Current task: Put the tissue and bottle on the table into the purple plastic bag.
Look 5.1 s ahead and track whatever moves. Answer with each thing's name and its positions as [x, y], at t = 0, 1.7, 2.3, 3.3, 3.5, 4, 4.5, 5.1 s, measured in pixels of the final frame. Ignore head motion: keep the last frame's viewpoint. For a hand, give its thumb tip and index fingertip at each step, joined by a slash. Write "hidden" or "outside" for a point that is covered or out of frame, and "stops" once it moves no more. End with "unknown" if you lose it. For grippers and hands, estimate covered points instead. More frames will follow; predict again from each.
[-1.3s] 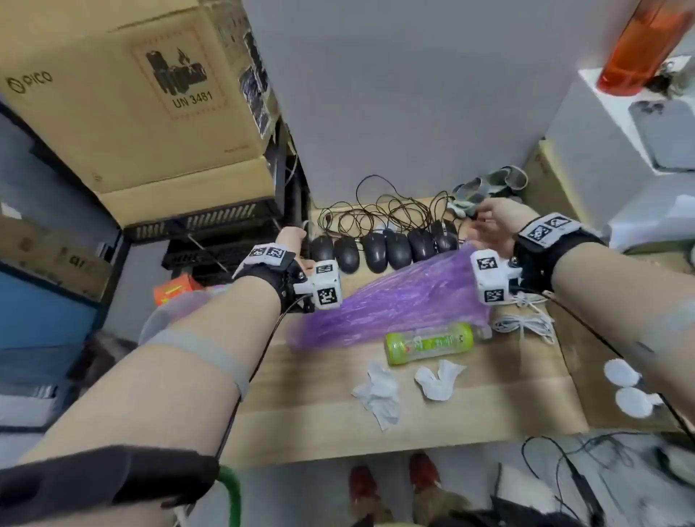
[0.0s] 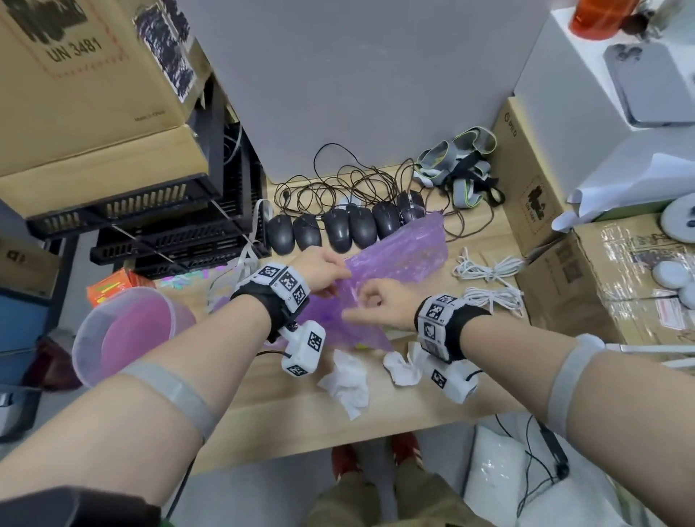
purple plastic bag: [375, 277] [199, 416] [248, 439] [230, 439] [230, 438] [227, 463] [250, 431] [246, 430]
green plastic bottle: [394, 339] [394, 339] [394, 339] [394, 339] [394, 339] [394, 339] [394, 339] [358, 321]
larger crumpled white tissue: [346, 382] hidden hidden hidden hidden [257, 430] [254, 482] [258, 481]
smaller crumpled white tissue: [403, 367] hidden hidden hidden [355, 399] [247, 421] hidden hidden
left hand: [349, 275]/[348, 279] [168, 356]/[173, 366] [193, 380]/[184, 396] [168, 415]/[172, 425] [170, 417]/[153, 437] [224, 378]/[202, 413] [224, 361]/[223, 381] [216, 357]/[207, 375]
right hand: [340, 315]/[363, 311] [281, 401]/[262, 382] [317, 373]/[323, 371] [347, 411]/[349, 384] [360, 399]/[375, 391] [237, 426]/[250, 401] [368, 323]/[364, 304] [375, 333]/[366, 298]

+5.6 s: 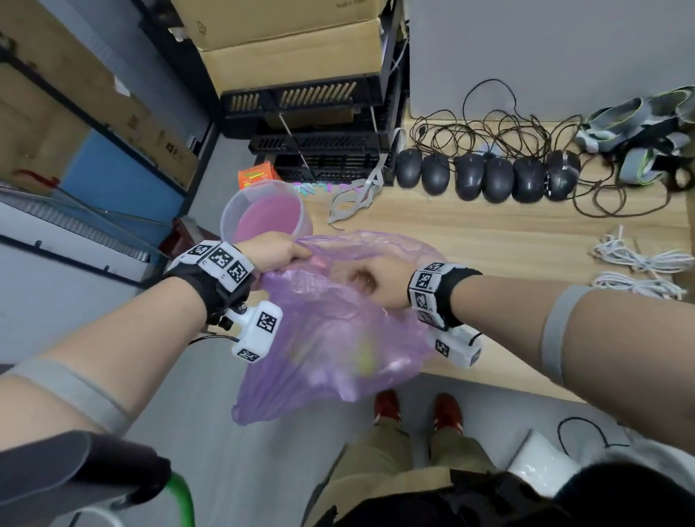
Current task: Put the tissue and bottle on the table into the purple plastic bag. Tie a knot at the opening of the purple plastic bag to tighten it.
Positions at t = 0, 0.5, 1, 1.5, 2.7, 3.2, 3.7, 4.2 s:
purple plastic bag: [331, 328] [318, 319] [324, 311] [315, 304] [353, 319] [364, 312] [369, 310] [361, 316]
green plastic bottle: [353, 353] [346, 360] [339, 367] [332, 374] [369, 364] [368, 358] [375, 353] [375, 351]
left hand: [310, 259]/[303, 269] [258, 241]/[271, 255] [286, 225]/[284, 236] [257, 192]/[269, 192] [371, 224]/[373, 223] [400, 289]/[397, 266] [393, 302]/[385, 294] [390, 305]/[388, 289]
right hand: [356, 304]/[348, 288] [411, 339]/[399, 306] [360, 276]/[370, 270] [364, 319]/[368, 291] [358, 242]/[344, 233] [383, 208]/[381, 216] [411, 191]/[401, 204] [386, 224]/[388, 230]

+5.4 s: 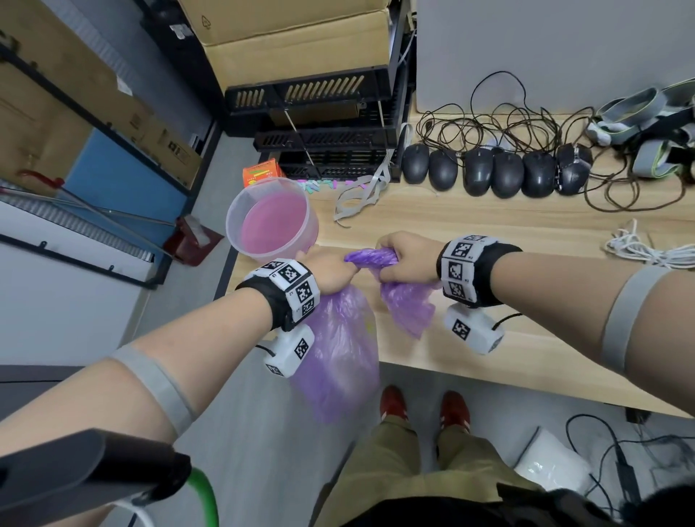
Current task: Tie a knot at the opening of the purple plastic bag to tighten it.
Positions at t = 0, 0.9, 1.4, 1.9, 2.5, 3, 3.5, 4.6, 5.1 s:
purple plastic bag: [345, 331] [391, 266] [382, 294] [373, 324] [380, 316] [375, 311] [388, 311] [385, 312] [392, 315]
green plastic bottle: hidden [416, 259] [389, 295] [359, 335] [364, 316] [362, 314] [373, 315] [370, 306] [382, 312]
left hand: [351, 263]/[349, 279] [372, 239]/[377, 245] unknown
right hand: [381, 275]/[382, 269] [324, 288]/[327, 306] unknown

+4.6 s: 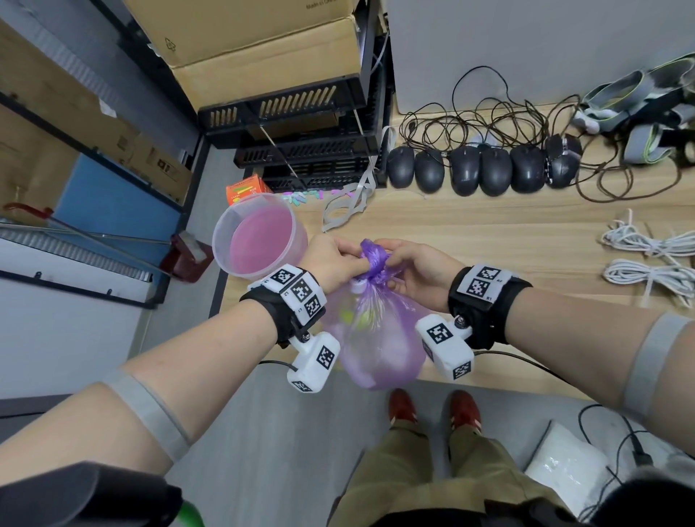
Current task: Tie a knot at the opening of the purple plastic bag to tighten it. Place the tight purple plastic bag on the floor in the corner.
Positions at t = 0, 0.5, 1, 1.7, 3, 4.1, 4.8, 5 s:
purple plastic bag: [377, 328] [383, 331] [384, 333] [387, 343] [414, 354] [422, 367] [393, 395] [359, 416]
green plastic bottle: [361, 324] [374, 329] [376, 328] [377, 335] [397, 351] [405, 366] [374, 397] [338, 419]
left hand: [371, 267]/[371, 264] [381, 274]/[384, 267] [385, 275]/[385, 264] [388, 278]/[378, 280] [395, 254]/[391, 265] [381, 267]/[375, 278] [350, 363]/[341, 355] [322, 395]/[310, 383]
right hand: [384, 268]/[366, 248] [383, 264]/[389, 250] [390, 267]/[378, 255] [377, 269]/[382, 272] [393, 284]/[392, 281] [392, 300]/[401, 294] [342, 336]/[343, 335] [306, 373]/[310, 364]

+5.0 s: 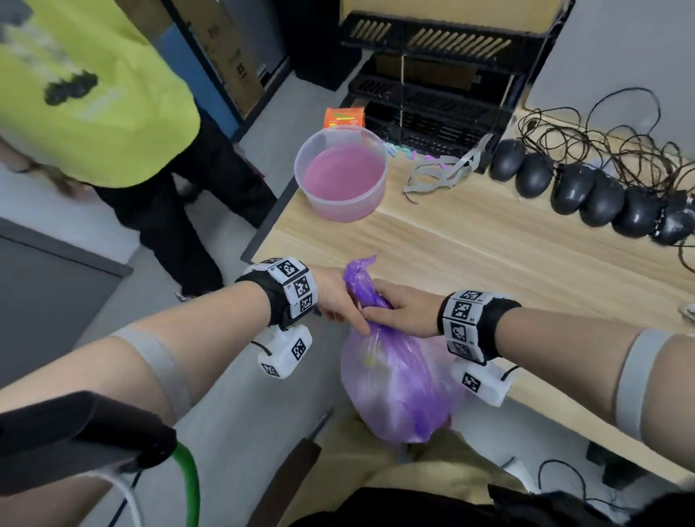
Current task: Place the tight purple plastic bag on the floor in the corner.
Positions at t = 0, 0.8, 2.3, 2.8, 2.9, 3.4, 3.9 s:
purple plastic bag: [400, 369] [269, 402] [53, 220] [84, 176] [97, 179] [141, 205] [146, 209]
left hand: [375, 335]/[359, 322] [238, 381]/[233, 381] [31, 213]/[41, 214] [75, 174]/[81, 174] [88, 176]/[94, 179] [138, 201]/[137, 203] [143, 209]/[142, 208]
right hand: [362, 311]/[364, 305] [252, 385]/[234, 360] [46, 206]/[46, 195] [76, 170]/[81, 162] [92, 172]/[94, 166] [138, 197]/[137, 194] [148, 204]/[147, 200]

